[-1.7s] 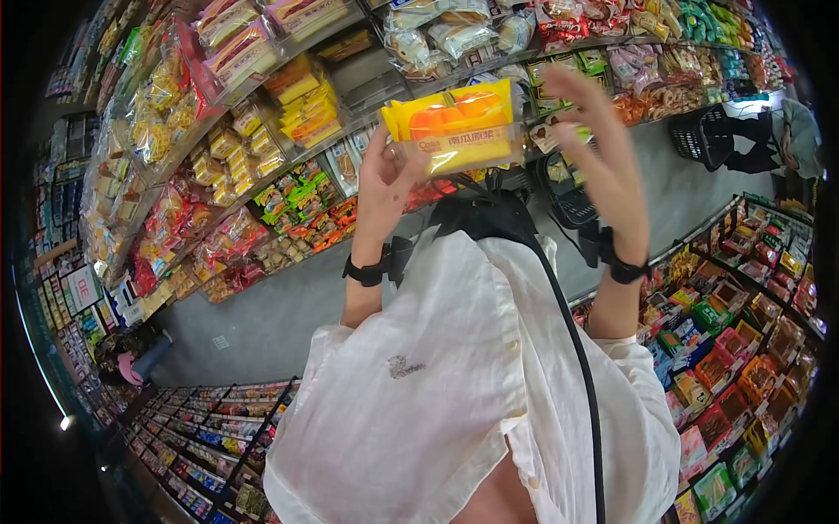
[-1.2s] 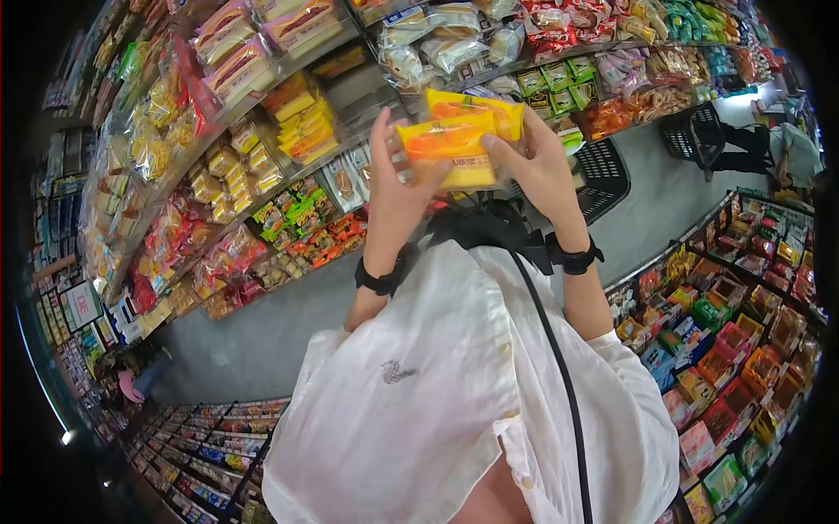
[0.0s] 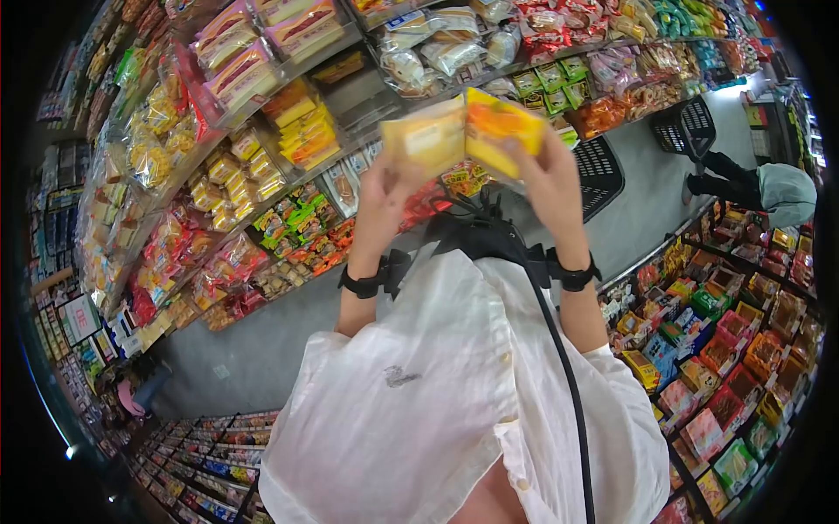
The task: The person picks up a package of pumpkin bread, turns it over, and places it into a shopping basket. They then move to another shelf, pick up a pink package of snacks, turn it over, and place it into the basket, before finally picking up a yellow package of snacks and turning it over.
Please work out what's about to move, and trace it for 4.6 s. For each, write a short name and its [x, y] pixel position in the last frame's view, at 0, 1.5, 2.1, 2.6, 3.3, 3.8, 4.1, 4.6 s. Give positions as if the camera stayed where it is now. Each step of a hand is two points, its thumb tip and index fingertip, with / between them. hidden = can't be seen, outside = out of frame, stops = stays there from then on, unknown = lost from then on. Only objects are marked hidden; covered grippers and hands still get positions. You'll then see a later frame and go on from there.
yellow pumpkin bread package: [425, 138] [509, 175] [355, 79] [353, 79] [355, 89] stops
yellow pumpkin bread package: [503, 134] [524, 161] [352, 70] [346, 69] stops
left hand: [417, 168]/[411, 142] [500, 189]/[488, 149] [349, 90]/[337, 75] [362, 102]/[359, 96] [379, 121]/[378, 129] [520, 285]/[526, 261] [528, 312]/[535, 284] [573, 344]/[584, 321]
right hand: [504, 142]/[510, 111] [583, 223]/[584, 190] [543, 212]/[535, 204] [526, 200]/[517, 194] [536, 249]/[535, 240] [543, 300]/[546, 275] [561, 321]/[565, 292] [594, 348]/[597, 325]

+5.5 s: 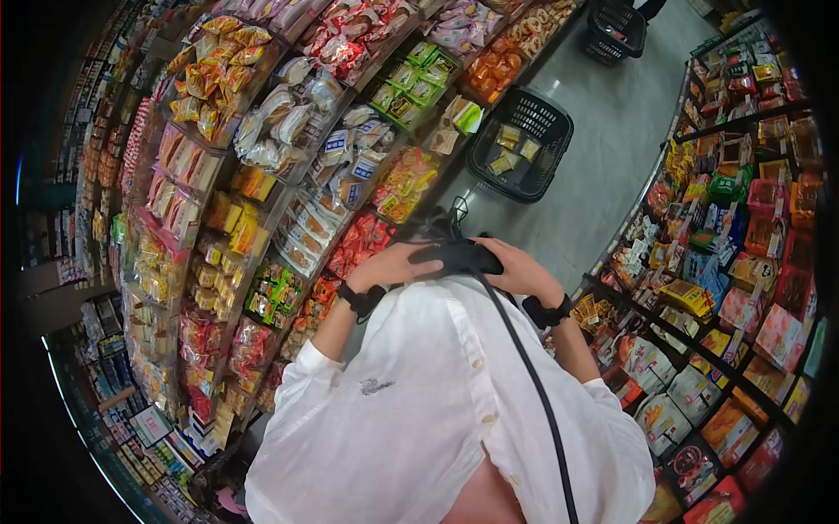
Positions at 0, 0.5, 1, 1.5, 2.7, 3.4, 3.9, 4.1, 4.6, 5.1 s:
left hand: [440, 269]/[440, 250] [405, 211]/[418, 210] [390, 199]/[405, 191] [422, 174]/[435, 168] [492, 144]/[497, 146] [494, 160]/[497, 160] [504, 161]/[505, 160] [501, 159]/[503, 158] [497, 163]/[500, 161] [486, 156]/[487, 156]
right hand: [479, 277]/[473, 242] [450, 215]/[446, 208] [435, 189]/[431, 185] [469, 148]/[462, 144] [641, 67]/[635, 72] [513, 159]/[514, 165] [507, 169]/[509, 171] [505, 171]/[503, 170] [507, 164]/[508, 165] [518, 159]/[519, 161]

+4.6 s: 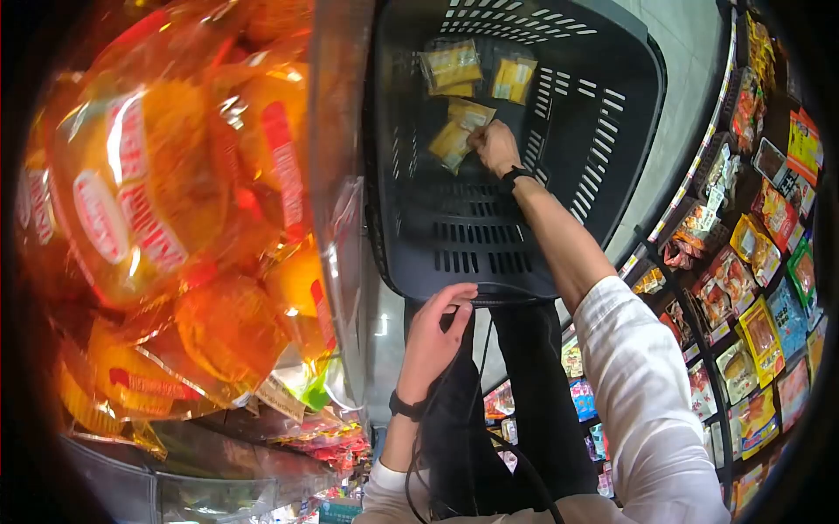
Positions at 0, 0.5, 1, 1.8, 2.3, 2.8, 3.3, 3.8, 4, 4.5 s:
yellow pumpkin bread package: [451, 144] [479, 197] outside hidden hidden hidden hidden outside outside outside
yellow pumpkin bread package: [471, 115] [513, 159] [666, 502] hidden hidden hidden hidden outside outside outside
left hand: [466, 304]/[470, 287] [430, 352]/[433, 335] outside unknown
right hand: [475, 141]/[476, 139] [510, 190]/[513, 188] [635, 518]/[645, 495] unknown

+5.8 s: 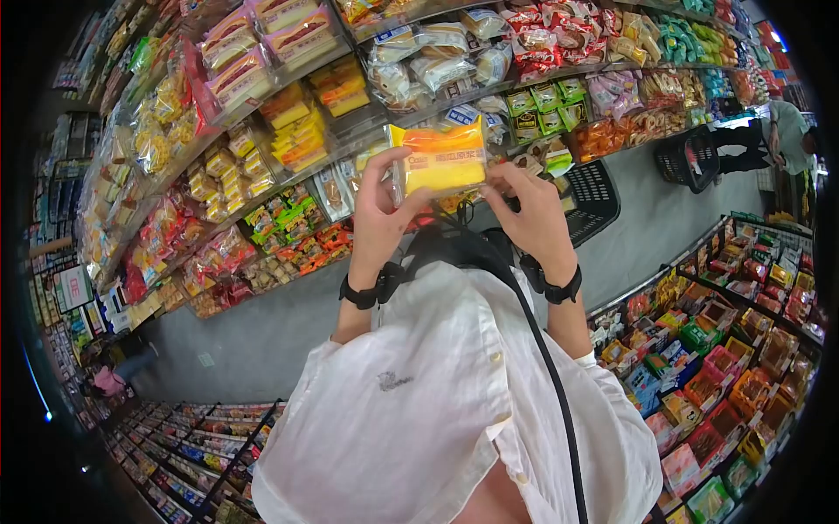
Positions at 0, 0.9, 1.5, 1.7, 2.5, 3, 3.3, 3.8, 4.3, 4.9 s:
yellow pumpkin bread package: [442, 159] [436, 164] [462, 157] [462, 164] [432, 167] [438, 160] [452, 163] [475, 167] [451, 173] [427, 161]
left hand: [430, 193]/[408, 150] [411, 186]/[400, 136] [447, 193]/[425, 143] [446, 211]/[421, 174] [404, 218]/[383, 171] [408, 206]/[391, 163] [427, 203]/[408, 166] [438, 211]/[434, 175] [415, 217]/[407, 172] [402, 197]/[384, 128]
right hand: [487, 192]/[493, 181] [475, 203]/[483, 178] [512, 191]/[516, 148] [513, 195]/[514, 153] [481, 198]/[487, 187] [486, 193]/[492, 182] [502, 191]/[509, 180] [525, 191]/[532, 180] [502, 200]/[509, 188] [469, 200]/[475, 179]

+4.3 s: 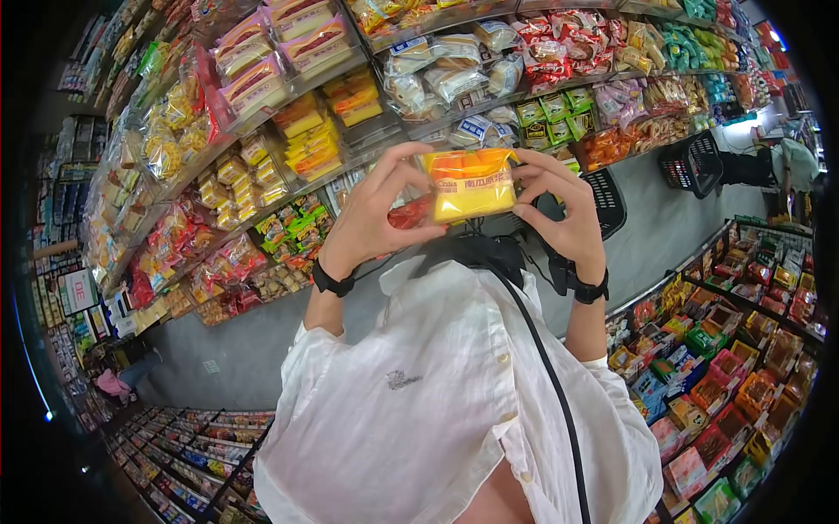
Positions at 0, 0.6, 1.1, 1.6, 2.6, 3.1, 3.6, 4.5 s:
yellow pumpkin bread package: [471, 185] [448, 173] [447, 183] [350, 105] [362, 113] stops
yellow pumpkin bread package: [386, 164] [386, 164] [386, 164] [386, 164] [394, 167] [382, 176] [445, 169] [686, 222]
left hand: [436, 228]/[430, 184] [423, 208]/[406, 140] [415, 184]/[412, 161] [332, 114]/[323, 105] [403, 199]/[406, 182] [387, 188]/[386, 160] [432, 172]/[424, 160] [658, 212]/[656, 174]
right hand: [520, 211]/[528, 199] [490, 211]/[497, 191] [482, 187]/[476, 162] [552, 186]/[547, 169] [542, 228]/[538, 215] [544, 236]/[539, 223] [535, 200]/[530, 186] [678, 237]/[687, 212]

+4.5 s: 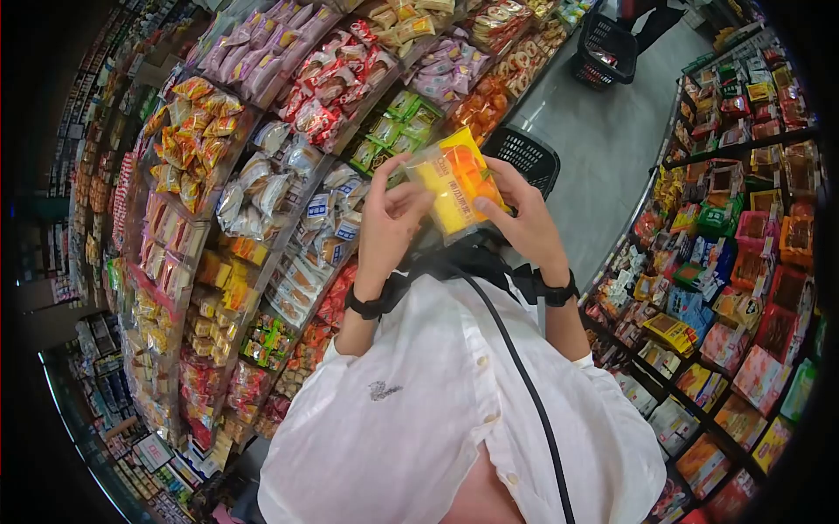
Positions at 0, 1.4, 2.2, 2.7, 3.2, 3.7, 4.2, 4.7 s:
yellow pumpkin bread package: [458, 185] [396, 205] [279, 275] [255, 285] [251, 286] [237, 245] [246, 242] [252, 257]
left hand: [428, 197]/[407, 160] [394, 221]/[376, 186] [269, 288]/[273, 265] [258, 296]/[249, 277] [243, 297]/[240, 285] [239, 256]/[222, 246] [254, 251]/[242, 244] [271, 285]/[259, 278]
right hand: [476, 201]/[482, 159] [443, 210]/[447, 173] [308, 268]/[301, 234] [268, 298]/[254, 270] [262, 317]/[248, 299] [325, 306]/[319, 292] [322, 321]/[319, 304] [433, 339]/[427, 324]

